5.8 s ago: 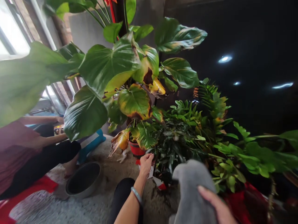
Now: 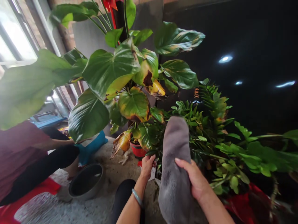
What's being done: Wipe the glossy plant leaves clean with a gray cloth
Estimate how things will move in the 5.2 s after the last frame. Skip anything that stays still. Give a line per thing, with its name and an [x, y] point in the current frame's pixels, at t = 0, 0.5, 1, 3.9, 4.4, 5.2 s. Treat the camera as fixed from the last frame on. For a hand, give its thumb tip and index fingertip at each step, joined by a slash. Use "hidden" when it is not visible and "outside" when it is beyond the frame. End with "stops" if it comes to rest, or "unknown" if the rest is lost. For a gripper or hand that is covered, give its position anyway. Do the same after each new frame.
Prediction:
gray cloth: [176, 170] [208, 169] [217, 174] [163, 186] [163, 180] [169, 195]
right hand: [173, 162]/[173, 161] [208, 158]/[208, 159] [220, 161]/[218, 161] [160, 172]/[160, 173] [161, 170]/[163, 171] [173, 190]/[173, 184]

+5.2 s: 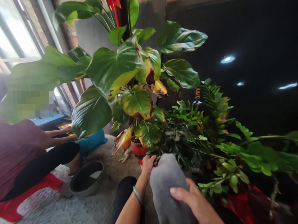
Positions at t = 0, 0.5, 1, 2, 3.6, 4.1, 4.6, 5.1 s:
gray cloth: [170, 192] [173, 191] [180, 189] [181, 195] [167, 186] [168, 177] [170, 170] [192, 159]
right hand: [174, 187]/[174, 181] [177, 189]/[177, 186] [184, 182]/[185, 185] [188, 174]/[184, 178] [165, 170]/[166, 172] [167, 166]/[168, 167] [170, 162]/[171, 163] [192, 151]/[191, 151]

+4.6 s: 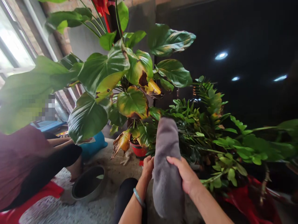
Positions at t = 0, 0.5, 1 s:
gray cloth: [168, 168] [188, 155] [208, 162]
right hand: [167, 160]/[168, 161] [187, 148]/[187, 149] [208, 152]/[209, 153]

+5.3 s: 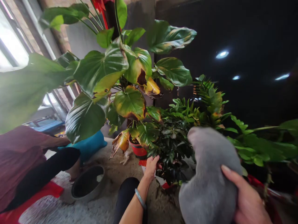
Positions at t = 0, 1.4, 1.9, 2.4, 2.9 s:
gray cloth: [212, 178] [172, 184] [176, 174] [187, 164] [196, 158]
right hand: [212, 165]/[211, 166] [172, 173]/[174, 176] [178, 162]/[177, 165] [190, 152]/[190, 153] [198, 150]/[198, 151]

